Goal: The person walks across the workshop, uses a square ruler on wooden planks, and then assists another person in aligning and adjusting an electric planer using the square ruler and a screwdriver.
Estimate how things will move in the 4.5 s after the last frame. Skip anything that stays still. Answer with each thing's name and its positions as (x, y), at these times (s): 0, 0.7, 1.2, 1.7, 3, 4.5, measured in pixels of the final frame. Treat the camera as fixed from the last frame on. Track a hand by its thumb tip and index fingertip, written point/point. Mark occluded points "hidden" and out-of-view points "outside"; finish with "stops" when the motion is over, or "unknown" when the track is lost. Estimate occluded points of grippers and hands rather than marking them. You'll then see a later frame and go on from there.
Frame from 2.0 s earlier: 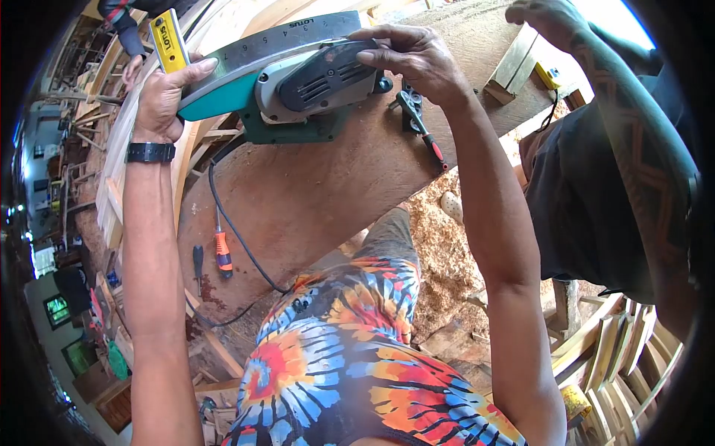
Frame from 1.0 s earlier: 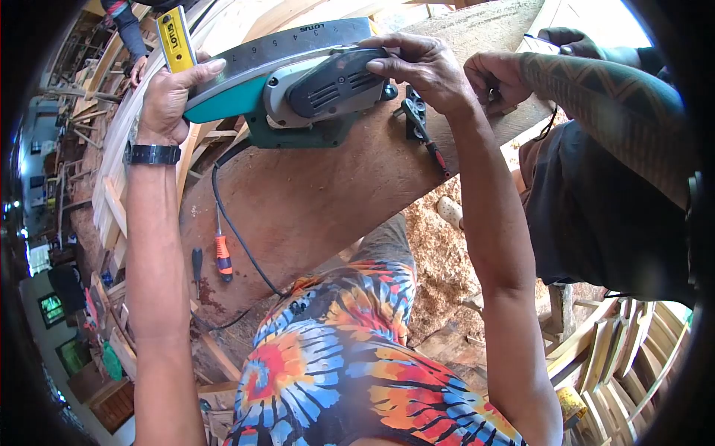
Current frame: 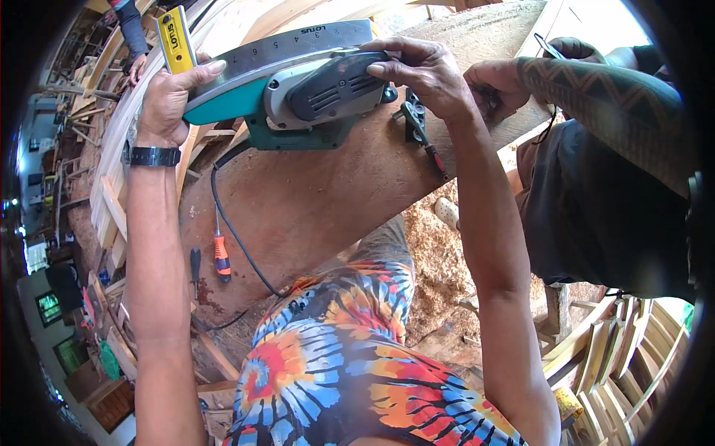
square ruler with yellow handle: (250, 57) (230, 39) (247, 53) stops
left hand: (216, 65)/(208, 57) (198, 54)/(194, 51) (215, 60)/(209, 56) stops

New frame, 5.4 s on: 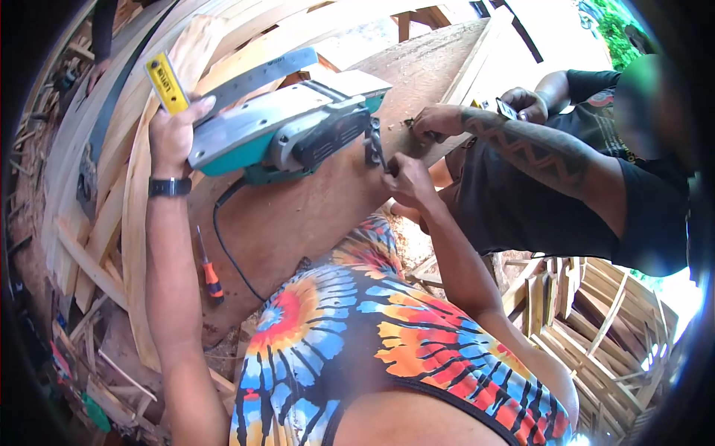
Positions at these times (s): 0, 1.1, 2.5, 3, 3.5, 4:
square ruler with yellow handle: (237, 88) (245, 85) (187, 108) (180, 86) (222, 92) (238, 93)
teal and grey electric planer: (285, 134) (295, 131) (281, 158) (291, 149) (303, 135) (304, 123)
black-handled screwdriver: (187, 299) (187, 299) (187, 299) (187, 299) (215, 292) (258, 282)
left hand: (208, 101)/(202, 98) (213, 96)/(206, 96) (193, 110)/(184, 117) (213, 92)/(203, 99) (209, 105)/(196, 105) (210, 102)/(202, 101)
right hand: (388, 172)/(393, 170) (396, 163)/(395, 165) (302, 143)/(297, 109) (263, 286)/(256, 281) (252, 295)/(246, 288) (304, 287)/(296, 275)

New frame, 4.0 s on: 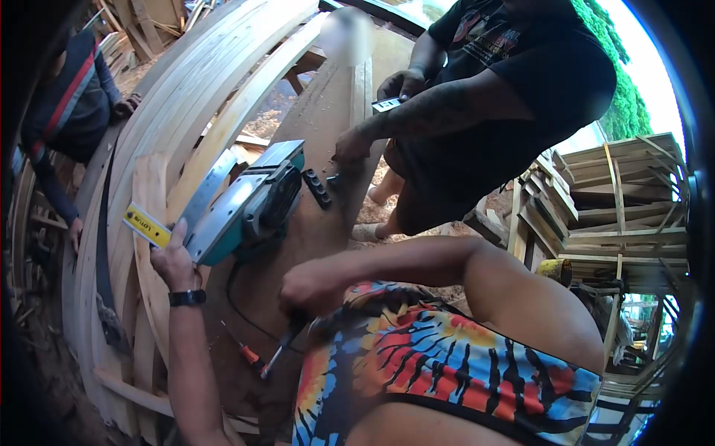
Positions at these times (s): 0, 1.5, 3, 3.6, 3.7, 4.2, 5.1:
teal and grey electric planer: (255, 203) (247, 205) (245, 212) (243, 212) (242, 212) (246, 211) (250, 216)
black-handled screwdriver: (286, 340) (268, 124) (241, 131) (231, 137) (232, 130) (291, 110) (313, 135)
right hand: (317, 320)/(306, 315) (265, 142)/(271, 142) (238, 145)/(240, 144) (232, 152)/(237, 148) (230, 148)/(234, 145) (290, 121)/(298, 120) (296, 179)/(285, 169)

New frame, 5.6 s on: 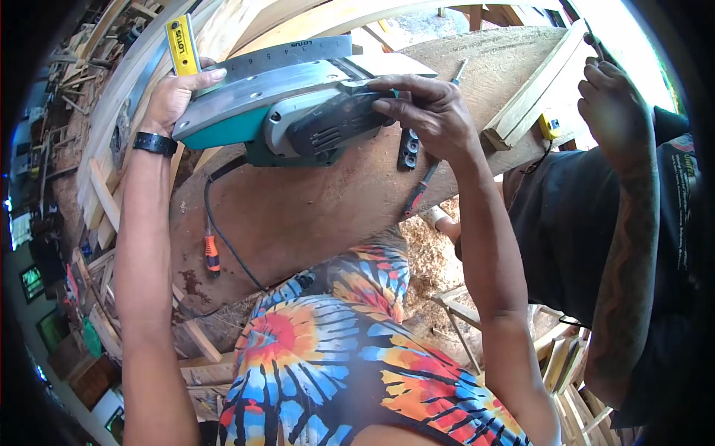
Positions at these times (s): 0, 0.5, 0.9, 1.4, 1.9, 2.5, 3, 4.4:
square ruler with yellow handle: (252, 62) (254, 63) (253, 62) (253, 62) (252, 62) (253, 61) (256, 71) (263, 74)

